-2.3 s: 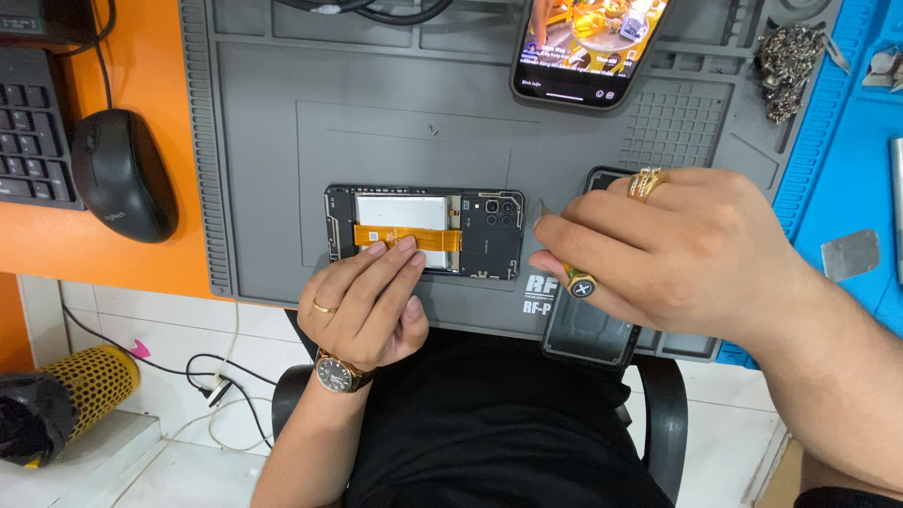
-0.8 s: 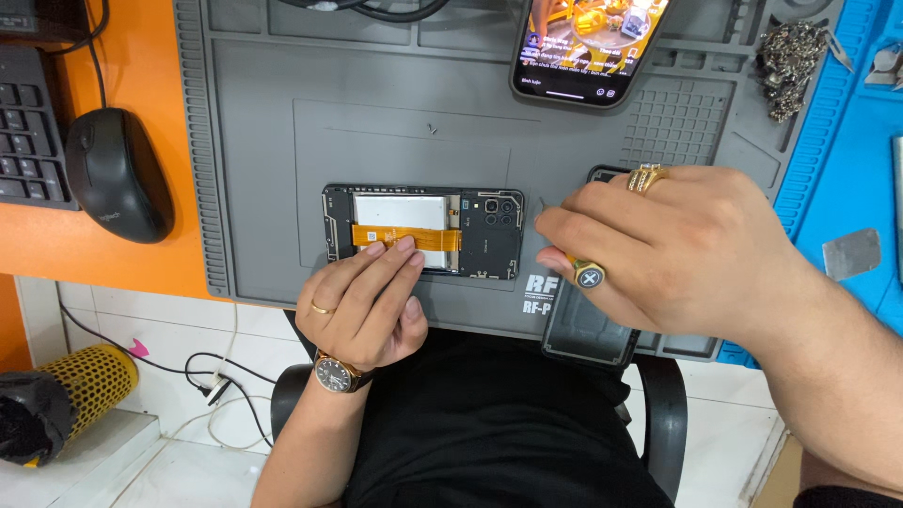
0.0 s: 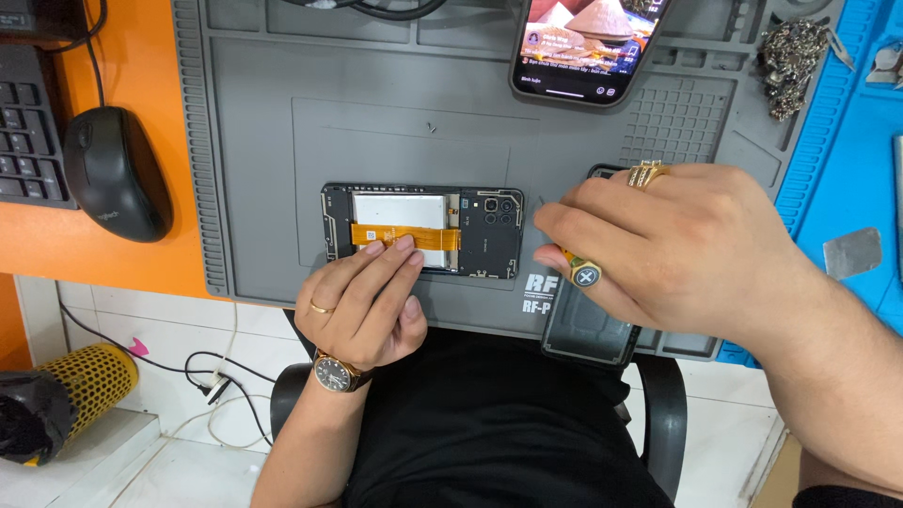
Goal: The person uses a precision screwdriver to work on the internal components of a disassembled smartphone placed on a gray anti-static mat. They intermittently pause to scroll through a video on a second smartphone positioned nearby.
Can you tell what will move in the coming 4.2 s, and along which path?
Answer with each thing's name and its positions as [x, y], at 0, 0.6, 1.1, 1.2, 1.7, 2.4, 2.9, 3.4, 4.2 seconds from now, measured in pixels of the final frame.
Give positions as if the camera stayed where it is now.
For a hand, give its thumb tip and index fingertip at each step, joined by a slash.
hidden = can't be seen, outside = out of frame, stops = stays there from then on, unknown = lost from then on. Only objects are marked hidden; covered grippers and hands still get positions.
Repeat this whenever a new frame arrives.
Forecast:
yellow precision screwdriver: [570, 255] [569, 256] [569, 257] [569, 257] [572, 260] [569, 268] [560, 279] [570, 257] [609, 256]
right hand: [542, 245]/[553, 224] [539, 247]/[553, 224] [538, 248]/[552, 225] [538, 244]/[551, 224] [540, 249]/[554, 226] [533, 261]/[555, 232] [534, 269]/[548, 242] [539, 251]/[552, 229] [573, 268]/[564, 232]

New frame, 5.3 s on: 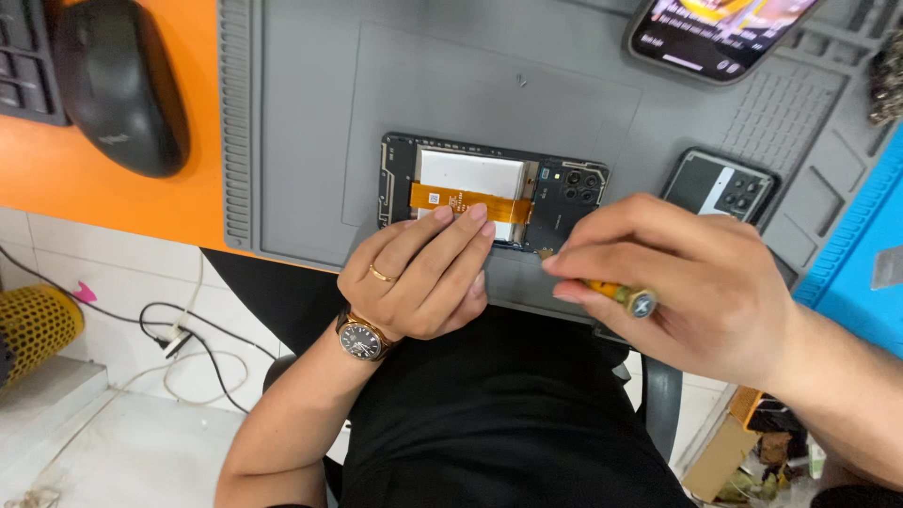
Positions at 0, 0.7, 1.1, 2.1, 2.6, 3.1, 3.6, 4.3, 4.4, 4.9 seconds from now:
yellow precision screwdriver: [602, 285] [820, 178] [866, 91] [837, 105] [798, 138] [769, 150] [762, 156] [752, 161] stops
left hand: [471, 282]/[492, 224] [475, 289]/[485, 238] [476, 296]/[487, 243] [464, 280]/[493, 228] stops
right hand: [559, 289]/[555, 268] [780, 148]/[736, 55] [856, 104]/outside [823, 94]/outside [807, 131]/[778, 19] [774, 142]/[733, 45] [775, 141]/[722, 58] [760, 149]/[711, 72] [758, 151]/[708, 73] [749, 147]/[707, 66]

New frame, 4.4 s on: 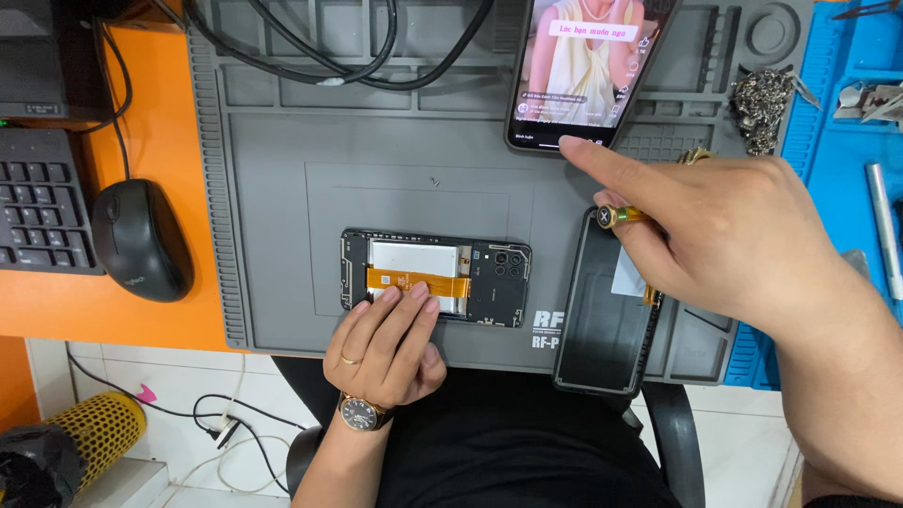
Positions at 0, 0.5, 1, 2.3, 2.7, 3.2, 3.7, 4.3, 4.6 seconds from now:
right hand: [645, 202]/[579, 151] [636, 201]/[577, 146] [636, 201]/[574, 149] [638, 201]/[575, 146] [635, 202]/[577, 140] [631, 204]/[578, 129] [634, 206]/[572, 160] [630, 202]/[575, 140] [631, 200]/[577, 138]

